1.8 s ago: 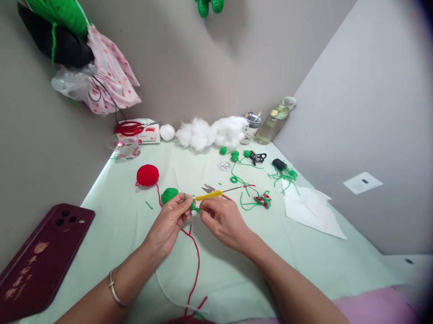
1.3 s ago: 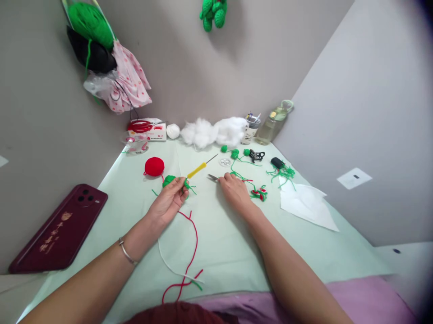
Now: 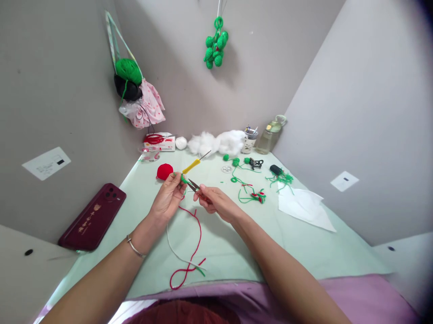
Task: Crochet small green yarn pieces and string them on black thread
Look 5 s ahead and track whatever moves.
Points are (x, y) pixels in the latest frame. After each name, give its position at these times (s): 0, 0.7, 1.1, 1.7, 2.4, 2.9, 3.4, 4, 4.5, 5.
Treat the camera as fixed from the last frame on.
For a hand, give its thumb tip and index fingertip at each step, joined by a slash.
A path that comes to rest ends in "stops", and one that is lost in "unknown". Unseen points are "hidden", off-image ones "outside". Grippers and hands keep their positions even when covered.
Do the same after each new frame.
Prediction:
yellow-handled crochet hook: (191, 167) (191, 166) (209, 183) (218, 179) (218, 160) (225, 156) (225, 156) (225, 157) stops
orange thread snips: (197, 188) (198, 188) (206, 191) stops
green crochet piece with chain: (183, 180) (183, 180) (191, 189) (196, 185) (201, 157) (203, 161) (202, 163) stops
left hand: (182, 173)/(178, 175) (181, 174)/(178, 175) (193, 182)/(191, 184) (201, 183)/(197, 176) (197, 150)/(202, 152) (203, 159)/(205, 156) (201, 158)/(204, 158) (199, 159)/(202, 160) (201, 162)/(202, 160) (201, 163)/(201, 161)
right hand: (200, 184)/(195, 201) (202, 183)/(198, 199) (203, 186)/(202, 177) (207, 179)/(202, 180) (207, 160)/(206, 155) (214, 159)/(209, 156) (217, 158)/(211, 159) (215, 161)/(207, 160) stops

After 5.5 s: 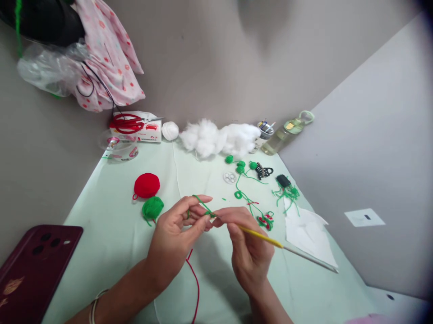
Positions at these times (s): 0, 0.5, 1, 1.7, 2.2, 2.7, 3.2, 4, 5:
yellow-handled crochet hook: (259, 237) (230, 269) (263, 220) (259, 222) (259, 221) (253, 221) (251, 213) (231, 267) (231, 262)
green crochet piece with chain: (210, 215) (214, 220) (210, 216) (215, 217) (215, 222) (216, 221) (217, 221) hidden (213, 238)
left hand: (212, 213)/(210, 200) (215, 212)/(215, 194) (208, 210)/(209, 192) (215, 216)/(216, 198) (218, 217)/(214, 192) (219, 220)/(217, 198) (217, 216)/(216, 196) stops
right hand: (227, 224)/(214, 225) (217, 232)/(208, 226) (243, 216)/(235, 217) (235, 216)/(228, 214) (236, 217)/(227, 217) (232, 215)/(224, 216) (232, 209)/(223, 209) (221, 231)/(214, 228) (223, 228)/(213, 223)

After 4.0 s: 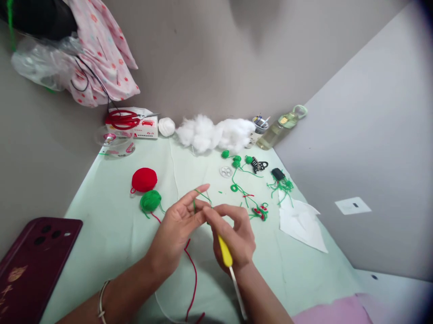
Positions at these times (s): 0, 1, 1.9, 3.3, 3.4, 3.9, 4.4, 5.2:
yellow-handled crochet hook: (224, 248) (224, 243) (251, 214) (256, 205) (242, 218) (247, 212) (255, 208) (223, 245)
green crochet piece with chain: hidden (208, 224) (203, 218) (200, 219) (205, 222) (209, 229) (197, 225) hidden
left hand: (211, 204)/(209, 184) (211, 204)/(209, 185) (208, 203)/(202, 178) (209, 203)/(210, 187) (210, 206)/(206, 183) (216, 210)/(215, 188) (210, 203)/(206, 183) (211, 204)/(212, 189)
right hand: (215, 217)/(208, 214) (217, 215)/(207, 209) (228, 208)/(217, 206) (235, 203)/(225, 204) (221, 209)/(212, 208) (226, 207)/(217, 206) (231, 206)/(222, 205) (215, 218)/(206, 210)

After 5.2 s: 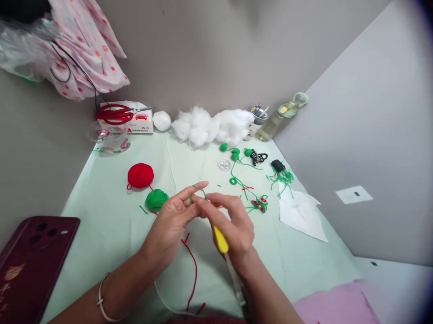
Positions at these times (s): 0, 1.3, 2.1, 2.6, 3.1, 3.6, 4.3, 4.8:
yellow-handled crochet hook: (220, 238) (257, 202) (249, 201) (246, 206) (245, 204) (260, 200) (247, 206) (259, 198)
green crochet piece with chain: hidden (192, 217) (200, 221) (204, 212) (207, 204) (198, 214) (197, 219) (191, 226)
left hand: (207, 197)/(209, 182) (207, 196)/(211, 183) (213, 205)/(212, 184) (207, 197)/(203, 175) (214, 205)/(214, 183) (205, 197)/(206, 180) (210, 201)/(210, 184) (204, 198)/(214, 186)
right hand: (212, 211)/(201, 204) (234, 197)/(224, 197) (223, 199)/(212, 197) (222, 202)/(211, 199) (225, 199)/(214, 200) (236, 198)/(224, 198) (220, 203)/(209, 199) (241, 195)/(231, 199)

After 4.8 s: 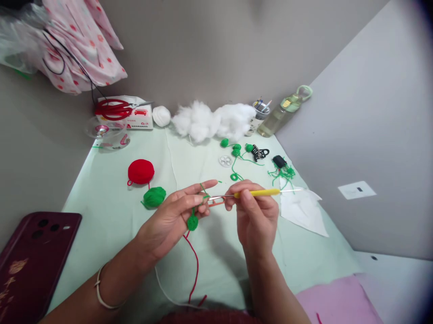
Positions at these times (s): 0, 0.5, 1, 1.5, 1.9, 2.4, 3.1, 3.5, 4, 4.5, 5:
yellow-handled crochet hook: (262, 193) (239, 221) (225, 229) (250, 199) (259, 194) (247, 199) (263, 187) (246, 213) (247, 205) (250, 203) (248, 196)
green crochet piece with chain: (192, 221) (198, 215) (199, 215) (198, 216) (196, 215) (199, 217) (217, 214) (208, 218) (202, 214) (205, 194) (209, 198)
left hand: (206, 194)/(215, 181) (211, 195)/(212, 177) (211, 196)/(208, 174) (214, 196)/(215, 180) (208, 193)/(207, 173) (213, 198)/(215, 180) (218, 217)/(218, 181) (213, 196)/(208, 176) (212, 195)/(208, 172) (210, 193)/(205, 172) (212, 199)/(207, 171)
right hand: (243, 190)/(233, 194) (215, 205)/(205, 197) (216, 205)/(205, 198) (220, 198)/(210, 194) (235, 193)/(223, 193) (227, 194)/(217, 194) (245, 182)/(236, 181) (218, 202)/(209, 195) (221, 197)/(213, 192) (224, 196)/(215, 194) (227, 191)/(218, 191)

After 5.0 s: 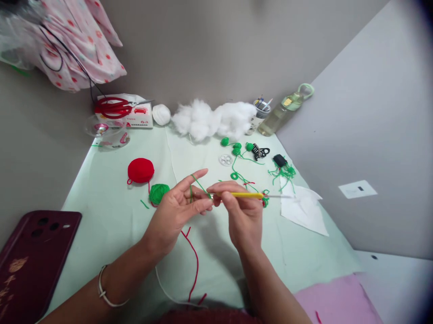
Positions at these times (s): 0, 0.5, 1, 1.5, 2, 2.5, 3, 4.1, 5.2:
yellow-handled crochet hook: (248, 195) (254, 179) (265, 188) (272, 200) (305, 231) (284, 223) (284, 231) (310, 265) outside
green crochet piece with chain: (209, 197) (212, 224) (221, 207) (250, 222) (276, 257) (259, 253) (262, 261) (275, 295) outside
small green yarn ball: (159, 193) (159, 193) (159, 193) (144, 207) (63, 245) (119, 215) (164, 191) (166, 179) (166, 179)
small green crochet ring: (234, 176) (234, 176) (234, 176) (234, 176) (234, 176) (234, 176) (234, 176) (236, 214) (225, 278)
left hand: (212, 198)/(206, 169) (225, 219)/(221, 184) (215, 212)/(219, 199) (165, 166)/(158, 139) (122, 230)/(141, 205) (77, 258)/(112, 217) (170, 199)/(173, 173) (247, 226)/(241, 224) (241, 314)/(232, 273)
right hand: (226, 190)/(218, 190) (250, 172)/(246, 173) (262, 181)/(257, 179) (272, 192)/(275, 194) (306, 230)/(308, 228) (278, 216)/(277, 215) (283, 229)/(276, 223) (303, 262)/(288, 252) outside

